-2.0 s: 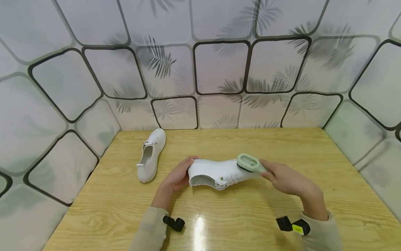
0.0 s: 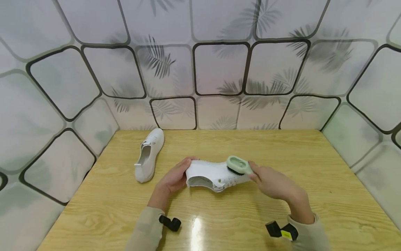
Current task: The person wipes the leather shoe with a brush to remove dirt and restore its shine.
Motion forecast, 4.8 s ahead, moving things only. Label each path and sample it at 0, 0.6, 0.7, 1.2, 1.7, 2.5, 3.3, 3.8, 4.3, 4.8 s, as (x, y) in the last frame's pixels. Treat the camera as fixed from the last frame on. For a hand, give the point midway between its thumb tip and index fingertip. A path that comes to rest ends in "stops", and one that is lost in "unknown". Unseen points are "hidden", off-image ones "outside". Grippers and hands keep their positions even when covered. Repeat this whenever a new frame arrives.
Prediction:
pale green shoe brush: (247, 169) (249, 168) (248, 165) (254, 165) (262, 166) (248, 168) (249, 162) (236, 165) (232, 169) (236, 169)
right hand: (246, 167) (248, 167) (247, 165) (253, 164) (261, 165) (253, 166) (248, 161) (240, 164) (235, 167) (237, 167)

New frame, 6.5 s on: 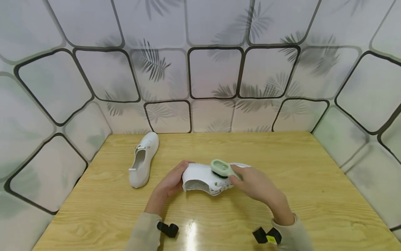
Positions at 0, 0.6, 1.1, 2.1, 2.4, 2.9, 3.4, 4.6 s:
pale green shoe brush: (229, 172) (236, 166) (237, 166) (232, 168) (234, 174) (233, 174) (235, 172) (232, 167)

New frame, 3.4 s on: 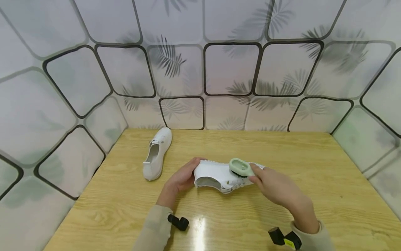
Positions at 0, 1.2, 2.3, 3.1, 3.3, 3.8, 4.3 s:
pale green shoe brush: (248, 171) (245, 166) (240, 171) (240, 166) (237, 172) stops

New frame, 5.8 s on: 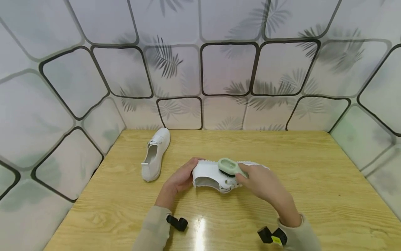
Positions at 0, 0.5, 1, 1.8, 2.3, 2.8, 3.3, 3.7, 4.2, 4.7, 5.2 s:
white leather shoe: (226, 178) (227, 177) (227, 176) (224, 180) (220, 177) (215, 177) (213, 178) (211, 178) (238, 169) stops
pale green shoe brush: (235, 169) (233, 168) (231, 165) (227, 170) (224, 167) (219, 167) (214, 167) (211, 167) (208, 169) (208, 170) (211, 173)
right hand: (234, 170) (232, 169) (231, 167) (227, 170) (224, 168) (220, 168) (218, 168) (215, 169) (212, 171) stops

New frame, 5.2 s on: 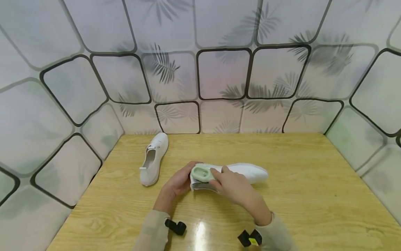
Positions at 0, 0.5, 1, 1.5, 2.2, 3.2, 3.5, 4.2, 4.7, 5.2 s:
white leather shoe: (234, 170) (214, 182) (225, 179) (228, 174) (227, 171) (224, 168) (223, 169) (222, 168) (222, 168) (217, 166)
pale green shoe brush: (208, 175) (211, 172) (240, 169) (262, 165) (268, 162) (263, 166) (267, 171) (261, 161) (267, 173) (270, 165)
left hand: (200, 163) (200, 163) (200, 164) (200, 164) (200, 162) (199, 164) (198, 165) (196, 165) (196, 165) (187, 163)
right hand: (210, 175) (215, 172) (242, 168) (265, 165) (271, 170) (263, 170) (263, 174) (260, 173) (264, 175) (269, 166)

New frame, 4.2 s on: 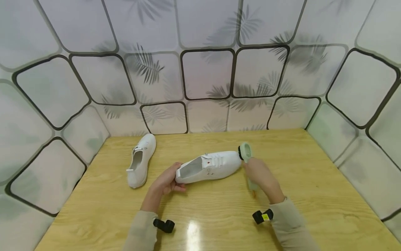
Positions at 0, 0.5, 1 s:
pale green shoe brush: (247, 158) (252, 169) (256, 161)
left hand: (185, 165) (184, 165) (175, 163)
right hand: (246, 169) (250, 171) (254, 163)

